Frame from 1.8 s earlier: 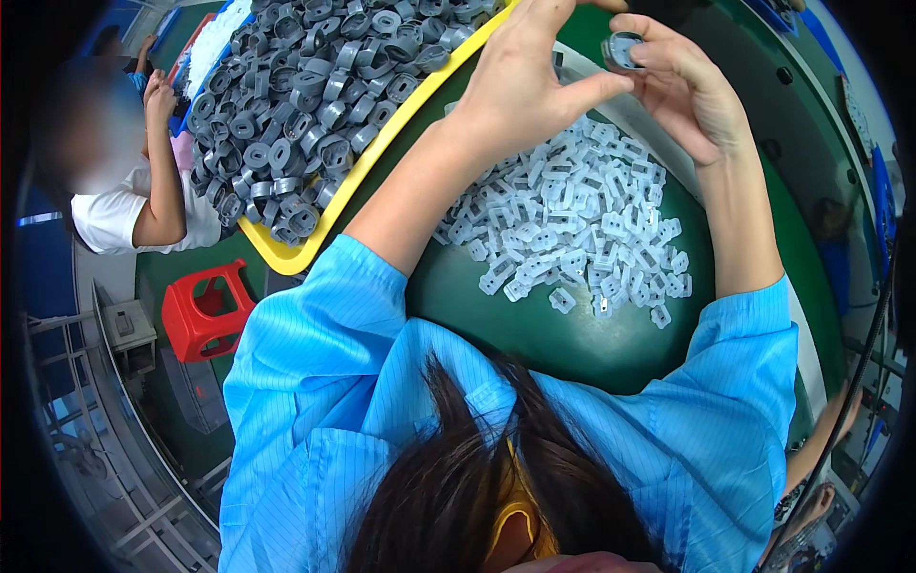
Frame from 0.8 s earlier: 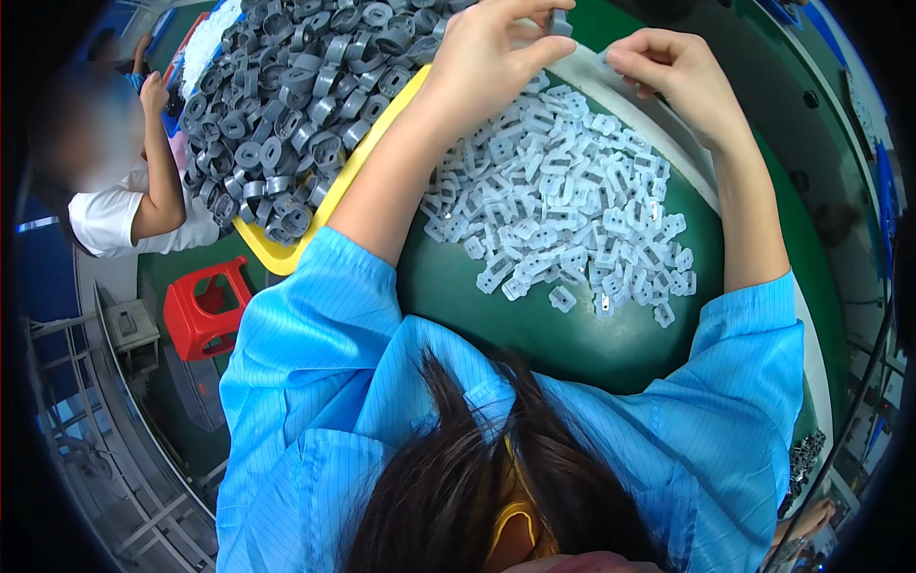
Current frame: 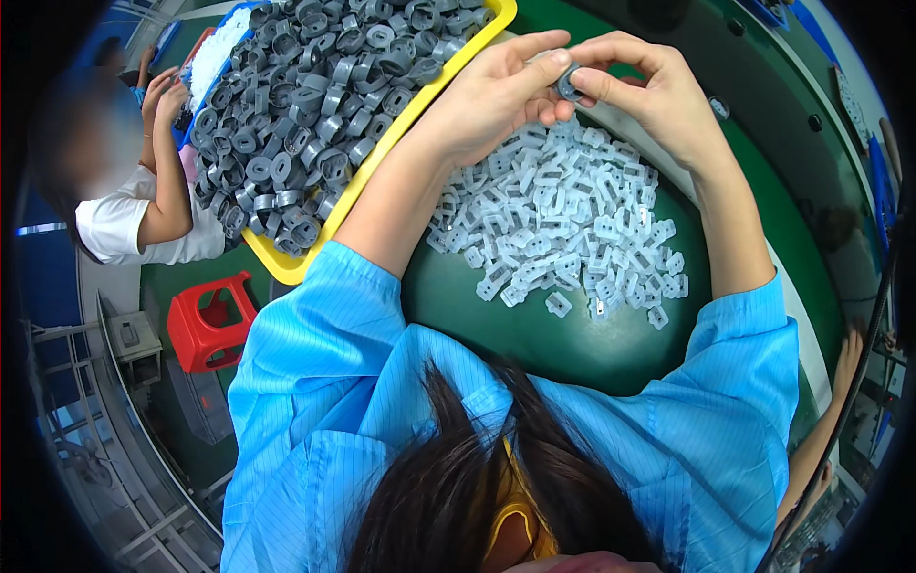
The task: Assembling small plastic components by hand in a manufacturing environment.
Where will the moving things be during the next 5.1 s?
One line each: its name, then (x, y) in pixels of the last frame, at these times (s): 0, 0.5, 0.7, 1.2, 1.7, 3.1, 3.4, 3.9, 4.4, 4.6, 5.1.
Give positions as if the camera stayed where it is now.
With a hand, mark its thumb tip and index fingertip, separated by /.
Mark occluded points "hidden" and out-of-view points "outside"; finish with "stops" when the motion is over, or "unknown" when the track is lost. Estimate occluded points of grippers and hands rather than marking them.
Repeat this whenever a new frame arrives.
gray plastic cap: (570, 83) (577, 85) (589, 76) (655, 57) hidden hidden hidden hidden hidden hidden hidden
gray plastic cap: hidden hidden hidden hidden hidden (565, 83) (574, 88) (634, 59) (710, 125) (751, 175) (751, 175)
gray plastic cap: hidden hidden hidden hidden hidden hidden hidden hidden hidden (529, 50) (535, 74)
left hand: (558, 54)/(578, 47) (576, 115)/(580, 71) (590, 108)/(597, 64) (382, 83)/(376, 27) (431, 64)/(444, 37) (585, 103)/(579, 63) (582, 109)/(588, 74) (431, 40)/(437, 5) (445, 14)/outside (525, 49)/(540, 31) (567, 100)/(553, 57)
right hand: (574, 78)/(574, 66) (586, 85)/(577, 75) (596, 84)/(583, 62) (653, 58)/(653, 46) (574, 105)/(572, 91) (580, 78)/(573, 76) (589, 94)/(578, 75) (638, 59)/(637, 42) (599, 66)/(593, 54) (564, 103)/(551, 89) (578, 79)/(579, 75)

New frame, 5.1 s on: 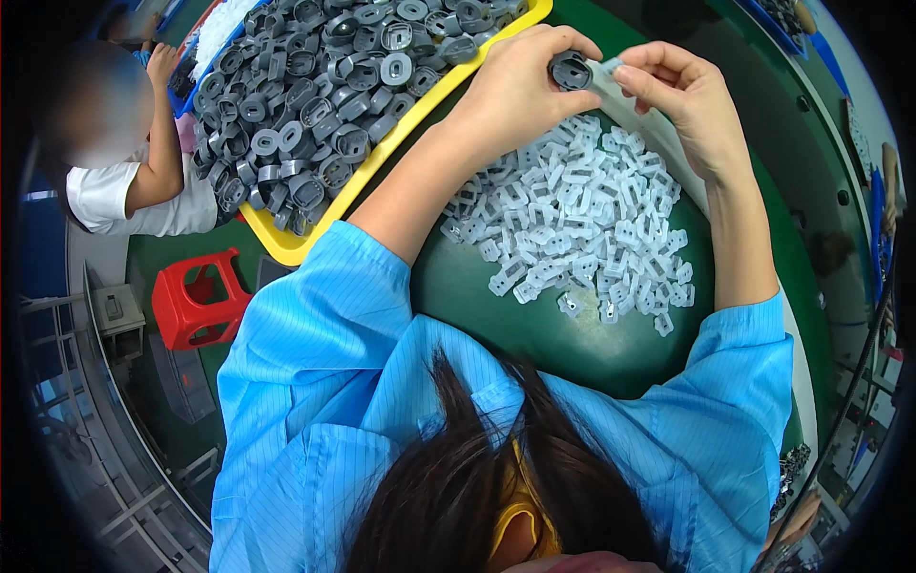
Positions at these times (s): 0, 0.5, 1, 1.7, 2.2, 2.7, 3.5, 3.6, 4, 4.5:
gray plastic cap: (570, 70) (590, 67) (610, 75) (651, 64) (809, 283) stops
gray plastic cap: hidden hidden hidden (579, 40) (549, 48) (592, 70) (599, 94) (605, 102) (616, 68) (664, 76)
left hand: (596, 101)/(587, 56) (587, 87)/(587, 49) (607, 98)/(618, 62) (580, 54)/(574, 28) (568, 71)/(560, 38) (592, 84)/(586, 49) (598, 113)/(619, 82) (597, 115)/(619, 85) (607, 86)/(624, 55) (427, 54)/(401, 22)
right hand: (612, 81)/(611, 78) (594, 74)/(596, 71) (617, 74)/(608, 67) (652, 63)/(646, 49) (591, 94)/(613, 96) (593, 74)/(597, 74) (613, 88)/(606, 81) (612, 100)/(608, 89) (628, 75)/(611, 54) (660, 77)/(666, 66)

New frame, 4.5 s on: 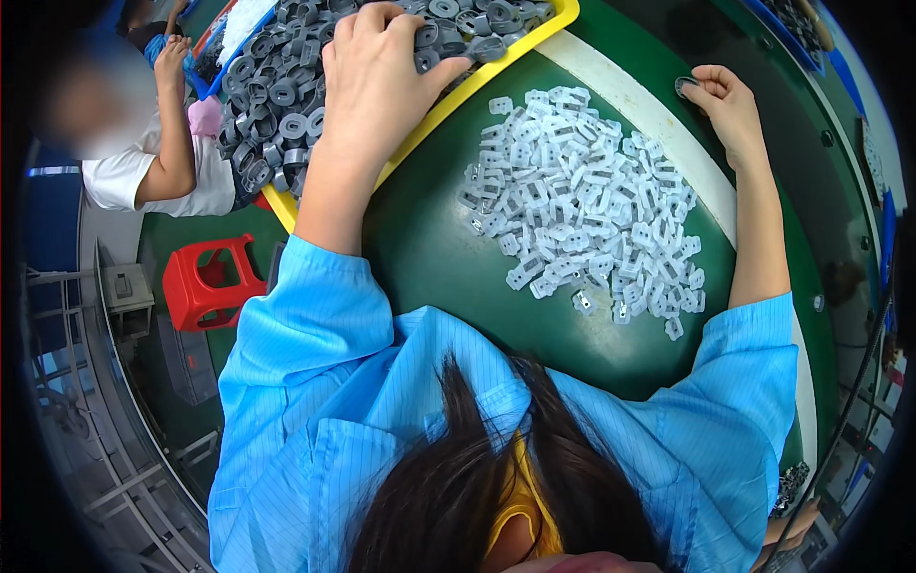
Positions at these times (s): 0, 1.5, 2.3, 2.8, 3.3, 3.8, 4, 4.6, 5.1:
gray plastic cap: (686, 86) (809, 289) stops
gray plastic cap: hidden (612, 80) (643, 78) hidden hidden hidden hidden hidden (767, 190)
gray plastic cap: hidden (589, 91) (609, 78) (585, 64) (607, 71) (616, 84) (626, 96) (625, 114) (670, 85)
left hand: (456, 52)/(432, 18) (616, 96)/(606, 61) (618, 91)/(632, 60) (596, 86)/(588, 50) (608, 93)/(610, 56) (624, 103)/(621, 69) (631, 115)/(639, 79) (618, 131)/(638, 105) (544, 44)/outside
right hand: (681, 86)/(688, 76) (618, 75)/(614, 68) (654, 87)/(658, 61) (647, 99)/(670, 101) (635, 84)/(635, 84) (628, 77)/(622, 70) (633, 88)/(621, 84) (630, 119)/(628, 109) (676, 85)/(669, 72)

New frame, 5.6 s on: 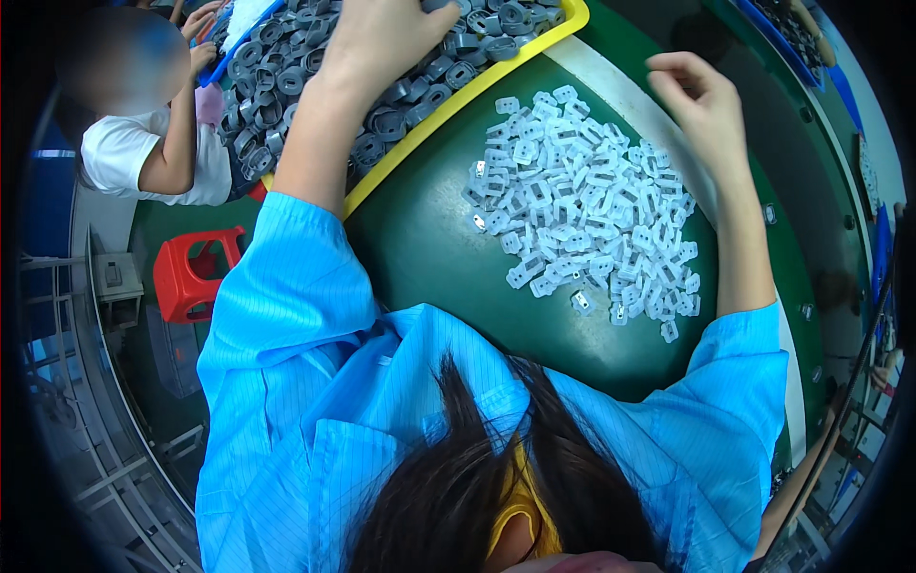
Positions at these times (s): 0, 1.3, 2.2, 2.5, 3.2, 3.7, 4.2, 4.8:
gray plastic cap: hidden (634, 101) (685, 94) (697, 107) (733, 149) (764, 196) stops
gray plastic cap: hidden (597, 110) (597, 110) (609, 100) (613, 88) (612, 77) (618, 84) (624, 106)
left hand: (447, 10)/(427, 4) (623, 115)/(637, 81) (599, 117)/(615, 85) (605, 117)/(610, 80) (623, 110)/(620, 73) (623, 92)/(606, 61) (621, 100)/(618, 68) (619, 124)/(627, 91)
right hand: (656, 83)/(654, 70) (634, 89)/(625, 84) (675, 85)/(671, 77) (684, 99)/(686, 79) (622, 90)/(626, 91) (621, 79)/(626, 76) (629, 77)/(622, 73) (628, 115)/(622, 98)

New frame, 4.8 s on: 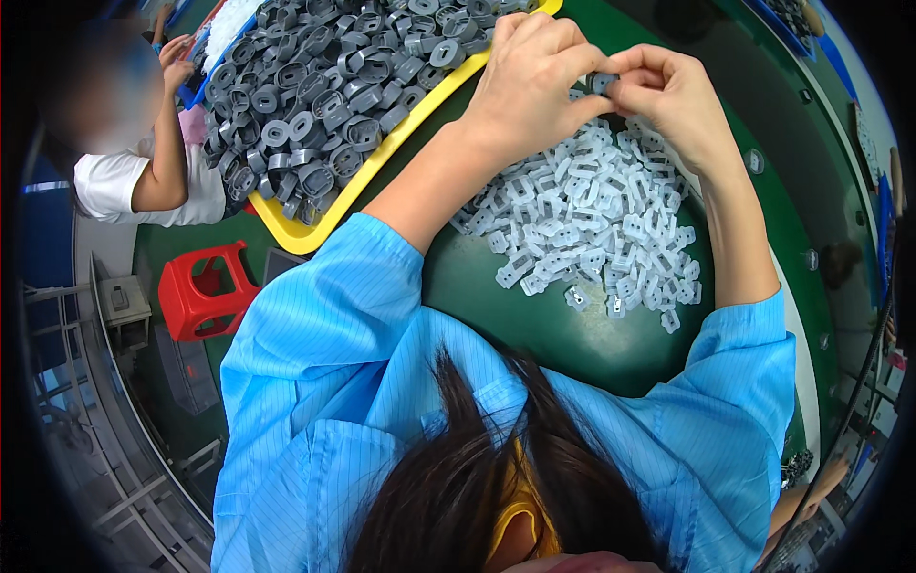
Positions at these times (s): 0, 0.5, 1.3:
gray plastic cap: (603, 83) (666, 64) (705, 96)
left hand: (601, 104)/(606, 68) (524, 41)/(500, 1) (568, 44)/(552, 13)
right hand: (610, 94)/(603, 77) (669, 64)/(670, 52) (593, 90)/(563, 80)

